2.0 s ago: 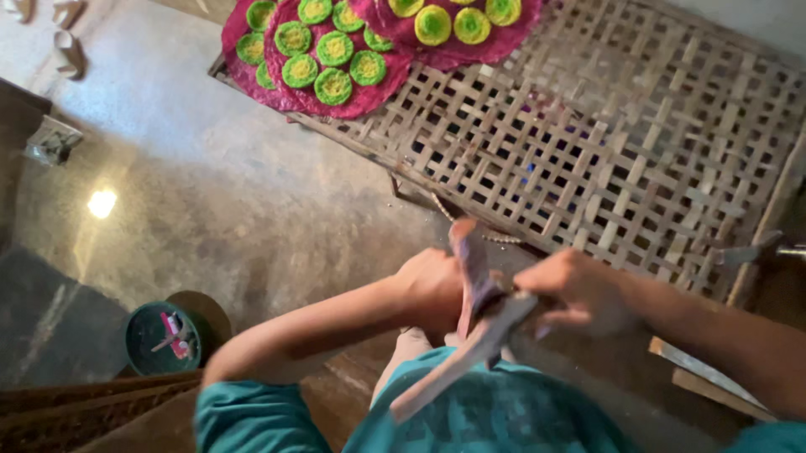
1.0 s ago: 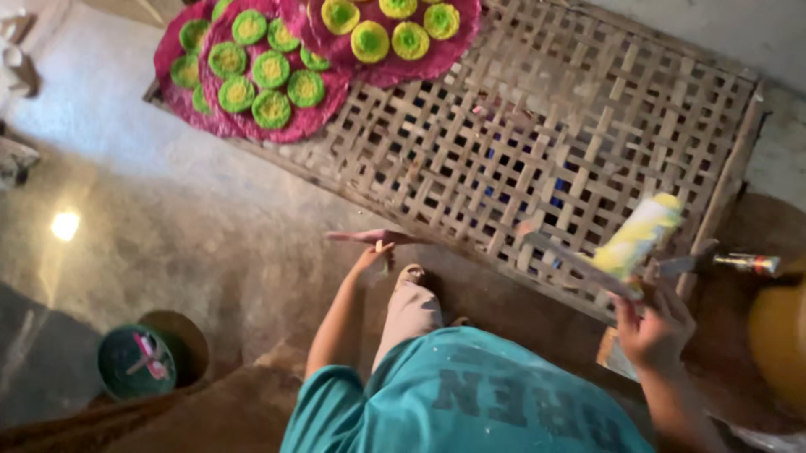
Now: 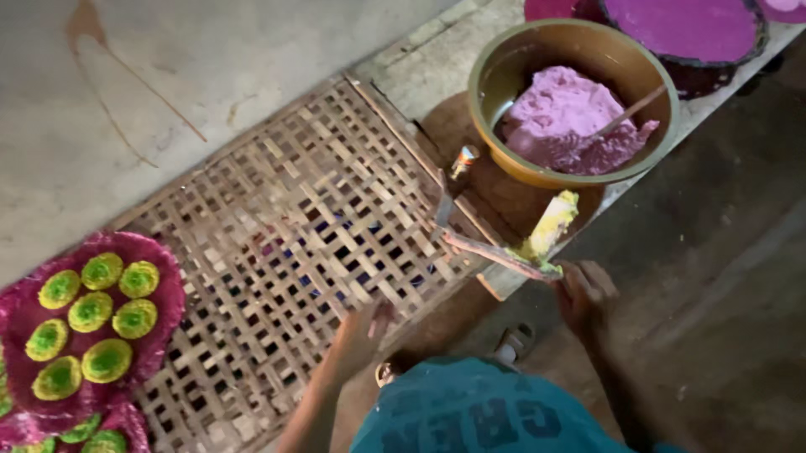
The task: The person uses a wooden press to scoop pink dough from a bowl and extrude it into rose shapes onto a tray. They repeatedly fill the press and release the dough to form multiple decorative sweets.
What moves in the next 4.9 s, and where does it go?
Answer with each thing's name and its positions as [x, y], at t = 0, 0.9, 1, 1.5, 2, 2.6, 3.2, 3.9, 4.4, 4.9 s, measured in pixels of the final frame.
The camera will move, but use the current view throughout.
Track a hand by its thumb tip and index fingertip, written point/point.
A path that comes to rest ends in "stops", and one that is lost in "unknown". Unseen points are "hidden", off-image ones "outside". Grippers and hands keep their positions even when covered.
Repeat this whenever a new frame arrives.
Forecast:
wooden press plunger with white peg: [526, 252] [730, 167] [735, 151] [752, 59] outside outside [563, 8] [525, 48] [515, 52] outside
dark wooden press barrel with copper tube: [453, 182] [520, 174] [572, 147] [613, 92] [641, 1] [621, 38] [604, 67] [576, 87] [564, 86] [621, 52]
wooden dough spatula stick: [626, 116] [626, 116] [626, 116] [626, 116] [626, 116] [626, 116] [626, 116] hidden hidden [638, 23]
left hand: [386, 316]/[390, 307] [513, 211]/[494, 189] [564, 194]/[544, 174] [623, 101]/[614, 88] [659, 25]/outside [632, 67]/[612, 48] [613, 64]/[580, 58] [570, 72]/[525, 79] [560, 81]/[522, 81] [620, 57]/[587, 18]
right hand: [553, 275]/[560, 267] [772, 166]/[772, 152] [778, 148]/[782, 130] outside outside outside [660, 6]/[634, 7] [553, 97]/[545, 96] [620, 104]/[614, 105] [655, 11]/[632, 20]

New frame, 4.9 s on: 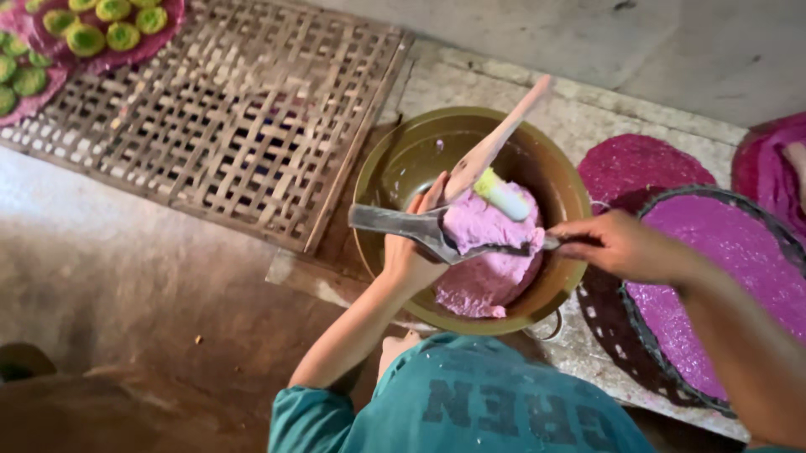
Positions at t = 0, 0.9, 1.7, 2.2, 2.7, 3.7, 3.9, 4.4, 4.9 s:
wooden press plunger with white peg: [479, 164] [482, 145] [497, 162] [478, 130] [367, 72] [759, 384] outside outside [768, 308]
dark wooden press barrel with copper tube: [441, 235] [451, 215] [450, 220] [434, 206] [358, 143] [622, 314] [707, 320] [782, 361] [725, 306]
wooden dough spatula stick: [542, 243] [499, 225] [580, 232] [489, 206] [513, 253] [522, 255] stops
left hand: [472, 246]/[441, 175] [472, 224]/[444, 160] [471, 230]/[458, 163] [458, 207]/[454, 181] [392, 146]/[376, 126] [640, 351]/[639, 323] [738, 367]/[742, 356] [792, 248]/outside [699, 218]/[712, 224]
right hand: [563, 249]/[548, 236] [534, 241]/[520, 228] [506, 240]/[504, 232] [530, 223]/[522, 207] [567, 278]/[529, 256] [739, 393]/outside outside outside [799, 341]/[757, 367]

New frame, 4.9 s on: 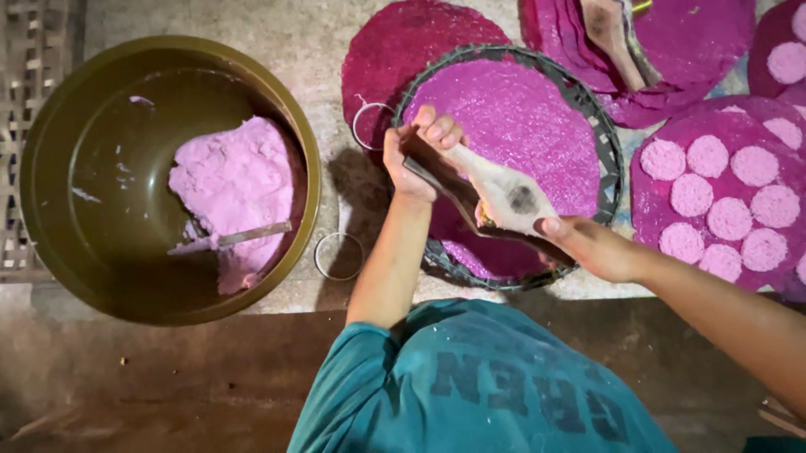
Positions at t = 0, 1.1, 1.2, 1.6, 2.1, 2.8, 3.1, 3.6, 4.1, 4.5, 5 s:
wooden press plunger with white peg: [510, 199] [515, 205] [540, 200] [567, 177] [690, 190] [511, 190] [511, 186] [529, 179] [535, 198] [482, 179] [552, 189]
dark wooden press barrel with copper tube: [472, 211] [474, 219] [495, 217] [525, 178] [622, 177] [475, 202] [477, 200] [491, 193] [493, 213] [445, 197] [504, 203]
small scrap of pink dough: hidden hidden [473, 219] [470, 227] [377, 205] hidden hidden hidden hidden hidden hidden
left hand: [404, 129]/[421, 130] [387, 133]/[414, 131] [413, 123]/[449, 115] [467, 214]/[467, 180] [374, 217]/[385, 192] [388, 115]/[415, 127] [396, 116]/[418, 129] [402, 105]/[430, 116] [405, 127]/[431, 134] [346, 103]/[377, 116] [416, 99]/[450, 108]
right hand: [550, 220]/[539, 251] [558, 231]/[562, 274] [586, 228]/[586, 273] [603, 218]/[565, 234] [696, 262]/[615, 229] [549, 209]/[548, 240] [545, 205]/[544, 224] [567, 199]/[562, 217] [575, 216]/[576, 249] [523, 203]/[518, 223] [594, 213]/[588, 254]

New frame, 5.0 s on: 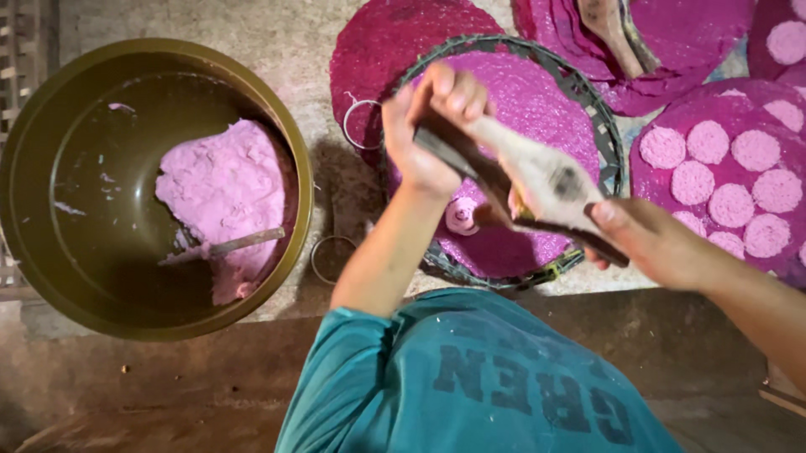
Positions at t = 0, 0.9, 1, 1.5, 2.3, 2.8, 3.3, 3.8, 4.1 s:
wooden press plunger with white peg: [552, 182] [524, 207] [525, 208] [543, 217] [552, 189] [538, 152] [485, 150] [443, 183] [489, 223]
dark wooden press barrel with copper tube: [501, 199] [473, 218] [472, 217] [494, 224] [511, 194] [494, 160] [442, 161] [400, 199] [445, 237]
left hand: [404, 93]/[441, 101] [382, 95]/[413, 118] [384, 96]/[413, 111] [432, 115]/[458, 127] [457, 94]/[475, 106] [429, 42]/[449, 60] [355, 49]/[383, 66] [288, 100]/[321, 111] [346, 128]/[380, 140]
right hand: [597, 205]/[590, 247] [570, 235]/[556, 268] [572, 235]/[558, 271] [584, 245]/[572, 288] [585, 216]/[577, 253] [571, 178]/[562, 206] [520, 171]/[518, 204] [487, 203]/[490, 236] [538, 244]/[542, 292]

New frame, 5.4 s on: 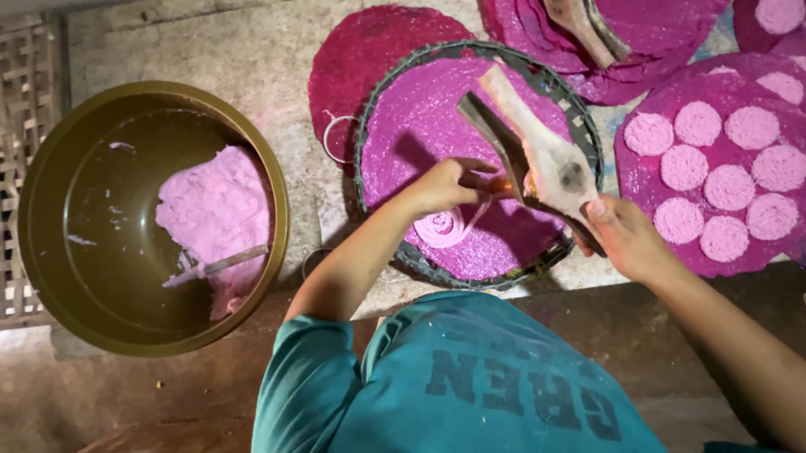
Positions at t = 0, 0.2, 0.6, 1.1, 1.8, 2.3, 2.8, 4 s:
wooden press plunger with white peg: [559, 171] [577, 157] [613, 175] [637, 185] [601, 158] [478, 174] [452, 167] [431, 168]
dark wooden press barrel with copper tube: [516, 174] [537, 161] [570, 173] [590, 179] [556, 158] [447, 196] [427, 188] [400, 186]
left hand: [479, 198]/[496, 172] [471, 187]/[470, 166] [433, 192]/[442, 178] [416, 206]/[429, 190] [393, 205]/[372, 181] [343, 121]/[376, 134] [329, 117]/[360, 134] [294, 119]/[326, 134]
right hand: [592, 203]/[583, 235] [609, 193]/[586, 223] [635, 222]/[570, 220] [649, 238]/[581, 224] [626, 201]/[561, 204] [520, 183]/[536, 218] [486, 178]/[494, 178] [469, 175]/[475, 175]

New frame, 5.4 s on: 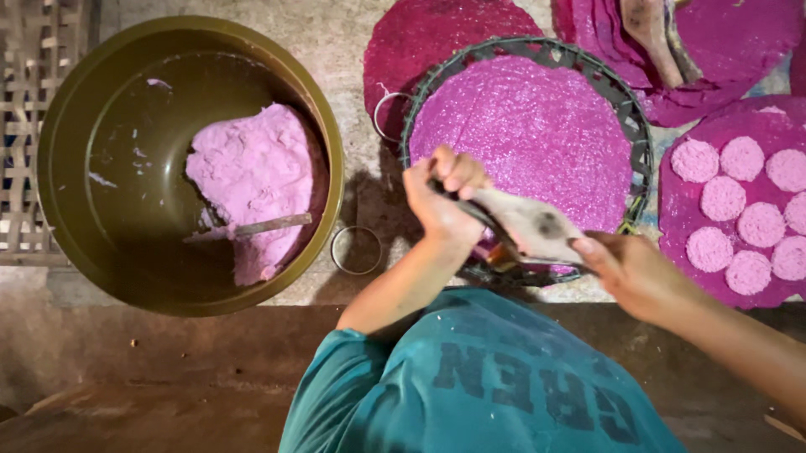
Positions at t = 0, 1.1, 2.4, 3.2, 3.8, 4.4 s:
wooden press plunger with white peg: [535, 229] [577, 225] [575, 168] [639, 178] [640, 176] [630, 412]
dark wooden press barrel with copper tube: [504, 245] [538, 233] [543, 175] [603, 184] [603, 181] [558, 362]
left hand: [427, 156]/[442, 176] [490, 134]/[497, 155] [484, 207]/[479, 183] [477, 207]/[479, 203] [466, 213]/[486, 201] [585, 416]/[615, 385]
right hand: [576, 239]/[582, 258] [613, 246]/[598, 258] [610, 199]/[593, 216] [664, 221]/[618, 237] [668, 224]/[616, 234] [691, 438]/[689, 357]

